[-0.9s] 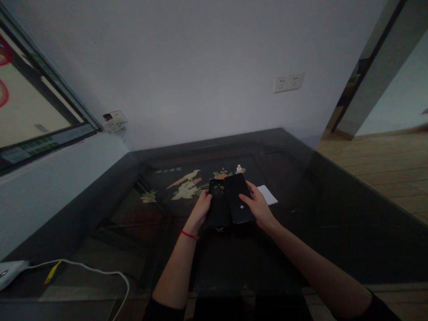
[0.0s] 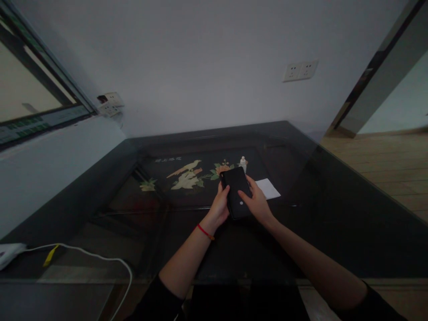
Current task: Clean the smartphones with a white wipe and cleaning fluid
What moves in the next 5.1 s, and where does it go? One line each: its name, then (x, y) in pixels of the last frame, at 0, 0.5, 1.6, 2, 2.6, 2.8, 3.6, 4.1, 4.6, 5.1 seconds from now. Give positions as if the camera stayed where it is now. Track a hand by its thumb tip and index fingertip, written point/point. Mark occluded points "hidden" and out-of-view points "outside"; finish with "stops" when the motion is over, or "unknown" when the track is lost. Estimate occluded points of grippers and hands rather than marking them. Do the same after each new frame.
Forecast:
black smartphone: (237, 192) (236, 193) (234, 188) (227, 185) (227, 186) (228, 186) (246, 198) (235, 194) (240, 193) (244, 198)
black phone case: (230, 193) (233, 194) (233, 190) (227, 187) (227, 188) (228, 187) (246, 199) (235, 195) (239, 194) (244, 200)
left hand: (231, 186)/(226, 177) (233, 185)/(226, 177) (232, 184)/(224, 174) (224, 179)/(217, 170) (225, 180)/(217, 172) (226, 181)/(217, 173) (245, 195)/(238, 176) (234, 187)/(223, 178) (230, 193)/(230, 183) (233, 196)/(235, 191)
right hand: (239, 190)/(243, 174) (237, 193)/(240, 174) (242, 188)/(243, 181) (241, 200)/(237, 199) (239, 200)/(240, 201) (238, 199)/(242, 200) (255, 175)/(249, 177) (248, 183)/(246, 180) (247, 193)/(244, 187) (249, 198)/(246, 189)

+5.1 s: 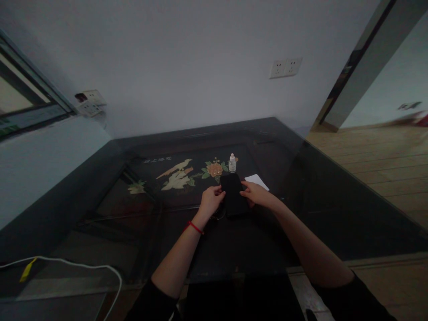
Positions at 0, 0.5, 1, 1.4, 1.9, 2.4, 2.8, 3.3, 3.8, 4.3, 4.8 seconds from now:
white wipe: (257, 183) (257, 183) (254, 183) (251, 187) (247, 185) stops
left hand: (224, 193)/(226, 188) (225, 193)/(226, 187) (220, 188)/(221, 181) (220, 189)/(223, 185) (222, 190)/(224, 183) (220, 189)/(223, 183) (210, 180)/(213, 184) (212, 180)/(215, 181) (220, 186)/(218, 178) (220, 186)/(216, 177) (219, 185)/(214, 175)
right hand: (240, 193)/(237, 186) (239, 193)/(236, 185) (257, 185)/(258, 175) (253, 189)/(250, 179) (232, 170)/(232, 163) (240, 166)/(243, 161) (257, 177)/(266, 181) (246, 187)/(244, 183) (241, 191)/(239, 184) stops

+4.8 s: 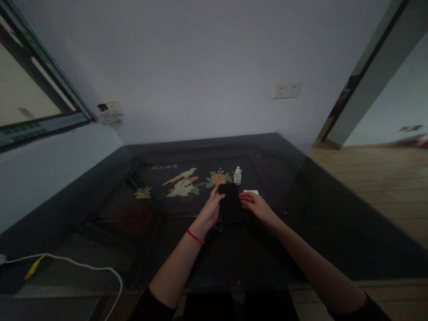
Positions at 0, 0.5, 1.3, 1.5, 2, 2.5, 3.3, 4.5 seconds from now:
left hand: (223, 195)/(219, 186) (219, 194)/(219, 188) (223, 202)/(220, 190) (224, 203)/(221, 190) (224, 202)/(218, 189) (226, 201)/(222, 186) (225, 195)/(219, 187) (227, 197)/(221, 200)
right hand: (241, 203)/(239, 197) (243, 202)/(241, 195) (244, 205)/(238, 198) (244, 206)/(238, 198) (241, 204)/(236, 197) (242, 203)/(239, 194) (242, 200)/(239, 188) (247, 210)/(236, 199)

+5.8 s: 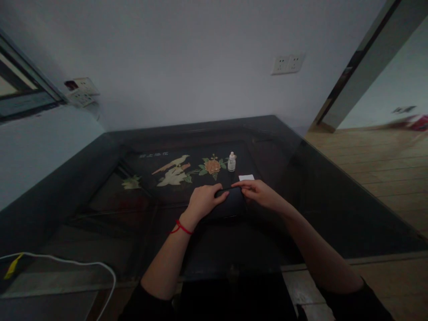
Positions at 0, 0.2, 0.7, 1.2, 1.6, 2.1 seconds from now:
black smartphone: (224, 202) (224, 203) (224, 204) (225, 206) (229, 196) (227, 193)
black phone case: (224, 201) (224, 201) (224, 203) (225, 206) (233, 202) (243, 200)
left hand: (227, 193)/(220, 194) (227, 194)/(220, 195) (227, 194)/(220, 196) (229, 193)/(228, 189) (235, 215)/(234, 183) (232, 211)/(229, 181)
right hand: (240, 192)/(231, 188) (243, 195)/(231, 190) (242, 197)/(231, 191) (240, 200)/(231, 190) (239, 186)/(234, 183) (241, 184)/(242, 181)

